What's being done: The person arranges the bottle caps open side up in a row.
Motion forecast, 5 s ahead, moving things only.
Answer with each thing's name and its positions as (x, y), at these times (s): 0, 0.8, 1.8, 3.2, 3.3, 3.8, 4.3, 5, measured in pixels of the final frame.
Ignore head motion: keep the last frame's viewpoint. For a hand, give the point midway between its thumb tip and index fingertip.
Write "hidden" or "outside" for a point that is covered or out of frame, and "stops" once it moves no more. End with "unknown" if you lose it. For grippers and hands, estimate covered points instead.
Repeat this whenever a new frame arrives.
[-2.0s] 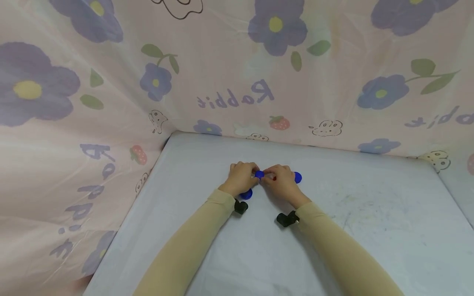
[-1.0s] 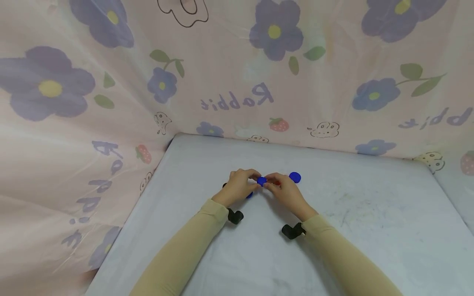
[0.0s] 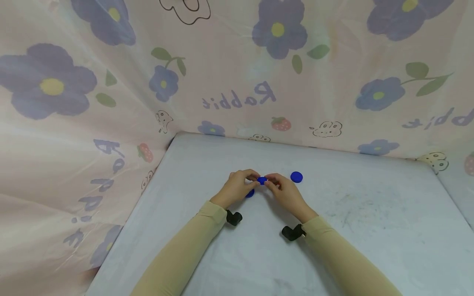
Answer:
small blue bottle cap: (262, 180) (263, 180) (262, 180) (260, 193) stops
left hand: (263, 181) (263, 181) (261, 177) (261, 194) stops
right hand: (267, 181) (269, 182) (267, 182) (264, 196) (263, 197) (264, 197) (263, 197) (276, 195)

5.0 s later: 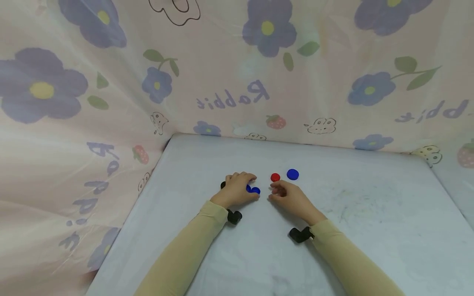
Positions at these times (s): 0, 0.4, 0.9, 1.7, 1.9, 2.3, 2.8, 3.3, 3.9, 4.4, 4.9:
left hand: (260, 188) (270, 184) (277, 180) (275, 183) stops
right hand: (272, 193) (282, 189) (283, 183) (278, 185) stops

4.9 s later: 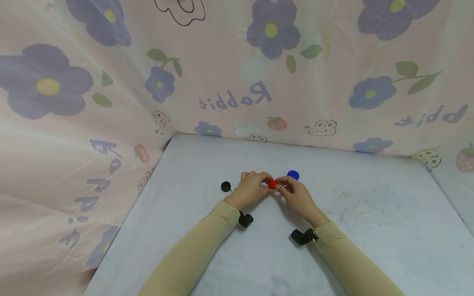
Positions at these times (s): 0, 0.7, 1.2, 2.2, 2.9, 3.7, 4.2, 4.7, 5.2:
red bottle cap: (273, 184) (273, 183) (274, 182) (269, 183) (267, 188) (265, 192) stops
left hand: (274, 186) (275, 184) (275, 181) (271, 184) (268, 190) (267, 194) (266, 194) (266, 195) (273, 190)
right hand: (279, 185) (280, 186) (280, 185) (275, 186) (271, 192) (269, 196) (269, 196) (270, 197) (278, 194)

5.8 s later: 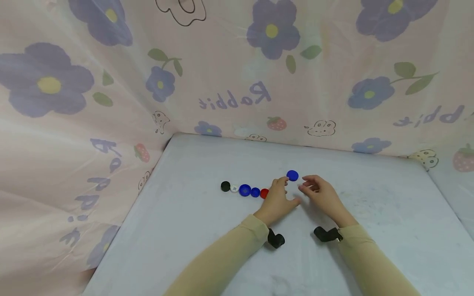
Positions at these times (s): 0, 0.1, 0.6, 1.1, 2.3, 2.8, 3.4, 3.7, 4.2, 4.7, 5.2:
large blue bottle cap: (293, 175) (293, 175) (293, 175) (292, 176) (296, 189) (298, 190) (296, 190) (292, 190) (289, 188) (288, 186) (288, 184)
left hand: (298, 190) (299, 189) (297, 186) (296, 187) (299, 191) (301, 193) (299, 193) (295, 191) (290, 189) (289, 186) (289, 184)
right hand: (304, 183) (305, 181) (301, 178) (300, 179) (300, 189) (302, 192) (301, 192) (297, 190) (295, 188) (293, 186) (294, 184)

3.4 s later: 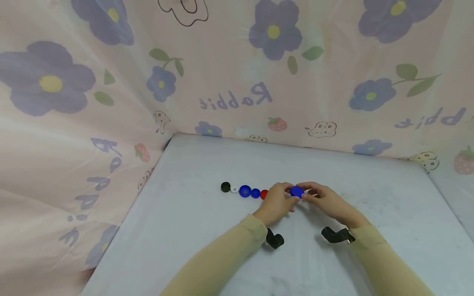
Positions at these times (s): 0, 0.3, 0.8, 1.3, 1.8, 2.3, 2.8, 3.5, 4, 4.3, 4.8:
large blue bottle cap: (297, 192) (292, 191) (290, 189) (288, 187) (288, 185) (289, 184) (290, 184) (289, 185) (287, 185) stops
left hand: (300, 194) (296, 192) (291, 190) (289, 187) (289, 185) (288, 186) (287, 187) (287, 183) (286, 183) stops
right hand: (302, 193) (298, 192) (295, 189) (294, 187) (295, 185) (296, 184) (298, 183) (296, 185) (292, 188) stops

